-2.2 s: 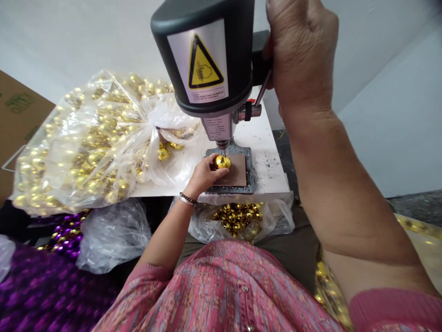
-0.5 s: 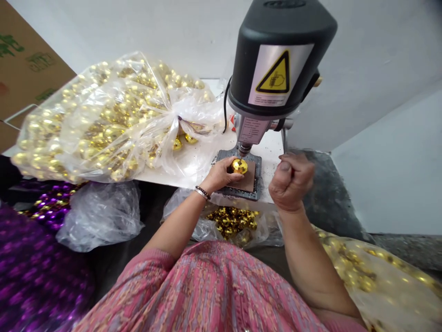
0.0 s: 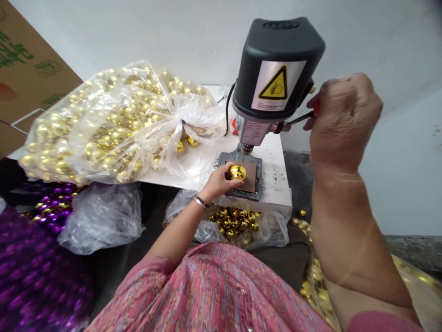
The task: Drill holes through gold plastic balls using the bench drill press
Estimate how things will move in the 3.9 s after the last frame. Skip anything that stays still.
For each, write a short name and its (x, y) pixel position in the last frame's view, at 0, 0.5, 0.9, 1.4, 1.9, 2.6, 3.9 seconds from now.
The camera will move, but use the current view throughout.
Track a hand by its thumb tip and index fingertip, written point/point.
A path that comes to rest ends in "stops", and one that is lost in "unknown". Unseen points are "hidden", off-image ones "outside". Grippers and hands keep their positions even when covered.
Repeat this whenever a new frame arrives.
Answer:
drill press lever with red knob: (304, 117) (307, 118) (305, 121) (302, 122) (301, 125) (303, 118) (296, 146)
gold plastic ball: (180, 147) (178, 144) (177, 141) (195, 156) (210, 157) (235, 166) (241, 168)
left hand: (243, 184)/(240, 172) (183, 150)/(187, 140) (180, 156)/(180, 150) (197, 157)/(196, 153) (210, 158)/(210, 146) (239, 172)/(237, 161) (244, 177)/(243, 163)
right hand: (331, 79)/(323, 102) (337, 86)/(321, 105) (332, 91)/(325, 112) (327, 97)/(312, 116) (319, 103)/(314, 120) (317, 81)/(323, 105) (292, 149)/(286, 151)

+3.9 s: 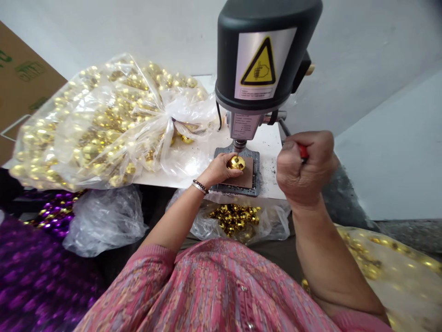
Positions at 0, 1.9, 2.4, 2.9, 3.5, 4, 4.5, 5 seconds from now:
drill press lever with red knob: (291, 138) (300, 112) (299, 106) (300, 98) (295, 91) (299, 91) (293, 136) (282, 136)
gold plastic ball: (186, 138) (193, 145) (211, 173) (224, 164) (231, 163) (235, 163) stops
left hand: (241, 173)/(239, 158) (197, 148)/(193, 141) (218, 181)/(214, 162) (229, 170)/(224, 158) (233, 172)/(231, 158) (240, 174)/(238, 156) stops
right hand: (286, 143)/(281, 145) (324, 89)/(306, 111) (327, 60)/(318, 93) (326, 31)/(322, 67) outside/(323, 40) (327, 5)/(331, 49) (293, 143)/(284, 144) (282, 158)/(276, 153)

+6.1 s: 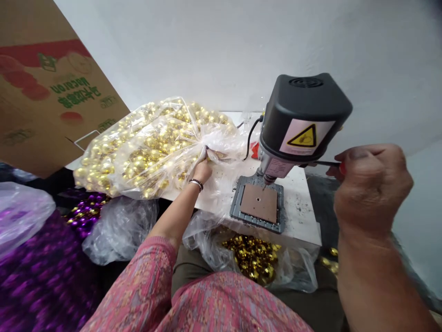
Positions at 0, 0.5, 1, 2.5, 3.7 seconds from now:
drill press lever with red knob: (330, 164) (336, 170) (333, 170) (328, 170) (339, 134)
gold plastic ball: hidden hidden hidden (243, 195) (298, 208)
right hand: (352, 154)/(336, 161) (342, 165)/(331, 169) (350, 166)/(332, 168) (354, 164)/(337, 170) (279, 209)/(292, 194)

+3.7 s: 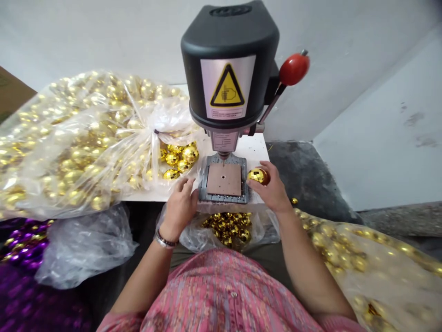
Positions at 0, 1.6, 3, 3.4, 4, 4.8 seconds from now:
drill press lever with red knob: (282, 89) (282, 89) (275, 94) (268, 129) (265, 136) (274, 124)
gold plastic ball: (258, 176) (216, 168) (224, 171) (226, 171) (227, 172) (223, 195)
left hand: (195, 189)/(199, 182) (221, 172)/(217, 165) (228, 181)/(226, 165) (229, 181)/(227, 166) (229, 181)/(227, 167) (227, 209)/(225, 193)
right hand: (242, 181)/(253, 164) (239, 192)/(233, 192) outside/(277, 66) (276, 106)/(275, 127) (266, 152)/(262, 141) (293, 95)/(277, 93)

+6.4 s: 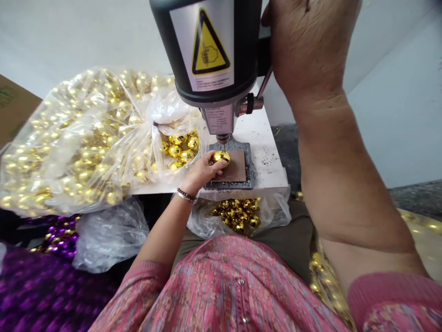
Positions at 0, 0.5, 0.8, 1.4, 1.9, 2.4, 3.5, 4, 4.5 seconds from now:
drill press lever with red knob: (266, 81) (266, 102) (266, 119) (260, 122) (273, 97) (272, 99) (269, 93) (267, 76) (267, 76)
gold plastic ball: (221, 159) (227, 160) (227, 159) (229, 159) (227, 172) hidden hidden hidden hidden
gold plastic ball: hidden hidden hidden hidden hidden (175, 150) (209, 158) (218, 161) (227, 159)
left hand: (227, 161)/(224, 158) (232, 166)/(229, 158) (233, 166)/(229, 157) (232, 167)/(229, 158) (232, 179)/(228, 172) (179, 155)/(184, 153) (208, 157)/(212, 154) (219, 160)/(222, 159) (230, 163)/(227, 154)

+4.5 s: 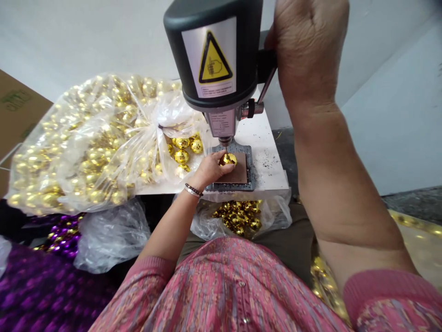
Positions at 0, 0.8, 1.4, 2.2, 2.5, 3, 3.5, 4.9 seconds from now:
drill press lever with red knob: (267, 83) (264, 124) (266, 114) (272, 101) (272, 92) (272, 79) (268, 84) (265, 108)
gold plastic ball: (182, 157) (182, 157) (182, 157) (181, 159) (185, 171) (199, 164) (220, 163) (229, 161)
left hand: (231, 165)/(228, 156) (233, 168)/(230, 155) (234, 169)/(231, 162) (185, 165)/(183, 169) (189, 177)/(186, 172) (196, 159)/(200, 161) (226, 166)/(225, 158) (234, 169)/(232, 162)
right hand: outside/(278, 28) (275, 139)/(265, 138) (295, 103)/(275, 117) (299, 33)/(282, 89) unknown

